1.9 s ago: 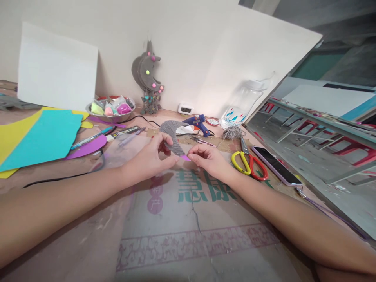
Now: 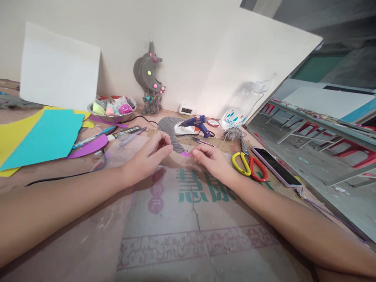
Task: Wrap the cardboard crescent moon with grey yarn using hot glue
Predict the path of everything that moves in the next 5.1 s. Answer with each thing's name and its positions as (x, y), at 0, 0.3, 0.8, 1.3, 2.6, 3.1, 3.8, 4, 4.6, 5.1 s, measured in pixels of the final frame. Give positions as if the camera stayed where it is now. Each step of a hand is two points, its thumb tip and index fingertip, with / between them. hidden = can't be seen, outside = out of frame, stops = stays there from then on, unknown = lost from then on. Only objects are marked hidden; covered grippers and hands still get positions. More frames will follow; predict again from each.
yarn-wrapped cardboard crescent moon: (167, 128) (167, 128) (169, 131) (174, 132) (189, 131) (189, 131) (175, 136) (170, 131) (168, 134) (169, 135)
left hand: (171, 146)/(170, 147) (172, 145)/(171, 147) (170, 141)/(170, 153) (176, 150)/(178, 158) (177, 154)/(182, 150) (177, 150)/(179, 158) (179, 148)/(181, 153) (174, 140)/(177, 147) (173, 140)/(172, 150) (174, 141)/(171, 152)
right hand: (192, 151)/(192, 157) (189, 155)/(190, 159) (197, 148)/(197, 152) (183, 158)/(183, 160) (195, 146)/(193, 148) (195, 147)/(194, 148) (190, 150)/(185, 153) (193, 148)/(187, 147) (187, 155)/(188, 158) (188, 153)/(190, 156)

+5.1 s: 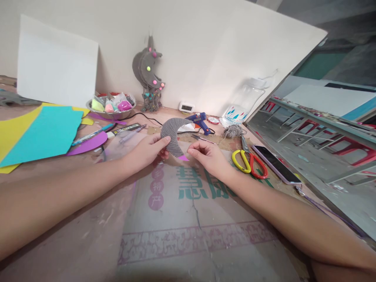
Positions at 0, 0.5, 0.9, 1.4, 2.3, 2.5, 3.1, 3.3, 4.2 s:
yarn-wrapped cardboard crescent moon: (169, 132) (165, 120) (169, 122) (151, 130) (151, 123) (151, 123) (156, 121) (150, 122) (149, 121)
blue hot glue gun: (199, 118) (199, 118) (199, 118) (199, 118) (194, 119) (205, 111) (210, 137) (195, 143) (188, 149)
left hand: (174, 138)/(170, 149) (170, 134)/(166, 145) (177, 140)/(174, 139) (174, 140)/(164, 157) (169, 130)/(164, 147) (168, 129)/(165, 147) (167, 132)/(163, 147) (165, 130)/(161, 145) (164, 130)/(161, 144)
right hand: (188, 150)/(190, 153) (189, 149)/(191, 151) (188, 158)/(187, 159) (202, 138)/(201, 136) (195, 126)/(199, 123) (201, 120)/(202, 121) (198, 147)/(200, 151) (196, 151)/(197, 155) (190, 155)/(195, 153)

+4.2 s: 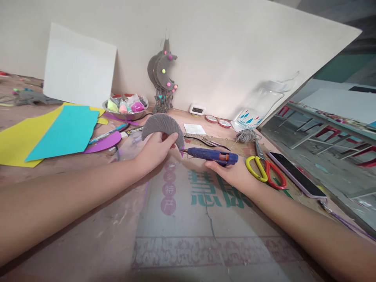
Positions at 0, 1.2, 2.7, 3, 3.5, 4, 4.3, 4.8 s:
blue hot glue gun: (213, 156) (214, 155) (215, 152) (215, 152) (234, 127) (209, 122) stops
right hand: (205, 160)/(209, 158) (205, 159)/(206, 157) (206, 157)/(206, 155) (205, 158)/(204, 153) (224, 132)/(219, 136) (206, 131)/(209, 128) (249, 130)/(246, 123) (248, 141)/(241, 131)

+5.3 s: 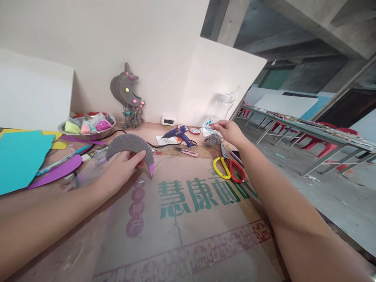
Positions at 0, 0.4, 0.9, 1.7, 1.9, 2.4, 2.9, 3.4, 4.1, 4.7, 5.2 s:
grey yarn bundle: (213, 140) hidden hidden (215, 143) (215, 143) (203, 146) stops
right hand: (215, 125)/(211, 128) (202, 146)/(199, 144) (205, 142)/(202, 141) (216, 116)/(215, 119) (226, 107)/(226, 108) (271, 73)/(247, 93) (159, 182)/(161, 172) (154, 162)/(157, 168) (163, 157)/(161, 155) (177, 140)/(178, 143) (157, 162)/(158, 156)

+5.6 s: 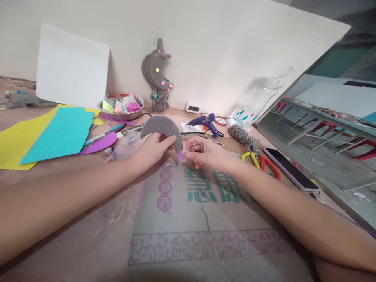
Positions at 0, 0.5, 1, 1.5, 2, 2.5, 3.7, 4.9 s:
yarn-wrapped cardboard crescent moon: (163, 125) (164, 126) (165, 127) (166, 126) (170, 128) (170, 128) (169, 128) (177, 127)
left hand: (176, 137)/(173, 147) (177, 139)/(173, 151) (178, 140)/(175, 153) (179, 140)/(174, 152) (184, 141)/(177, 154) (182, 141)/(176, 152) (183, 142)/(177, 154) (190, 152)/(177, 161)
right hand: (186, 155)/(188, 150) (187, 151)/(189, 155) (186, 150)/(188, 154) (187, 148)/(188, 152) (189, 151)/(189, 155) (198, 141)/(191, 139) (188, 153)/(187, 155) (190, 150)/(192, 155)

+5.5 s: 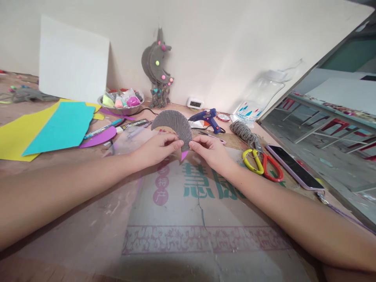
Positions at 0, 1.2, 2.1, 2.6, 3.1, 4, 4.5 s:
yarn-wrapped cardboard crescent moon: (175, 120) (176, 122) (173, 121) (178, 142) (183, 126) (186, 126) (184, 123)
left hand: (185, 142)/(176, 153) (184, 145)/(178, 154) (186, 148)/(178, 152) (193, 158)/(191, 143) (185, 139)/(183, 146) (186, 146)/(182, 154) (186, 144)/(176, 152)
right hand: (189, 143)/(190, 148) (187, 145)/(190, 150) (187, 149)/(193, 157) (187, 153)/(185, 158) (185, 152)/(186, 156) (195, 138)/(190, 146) (211, 139)/(205, 135)

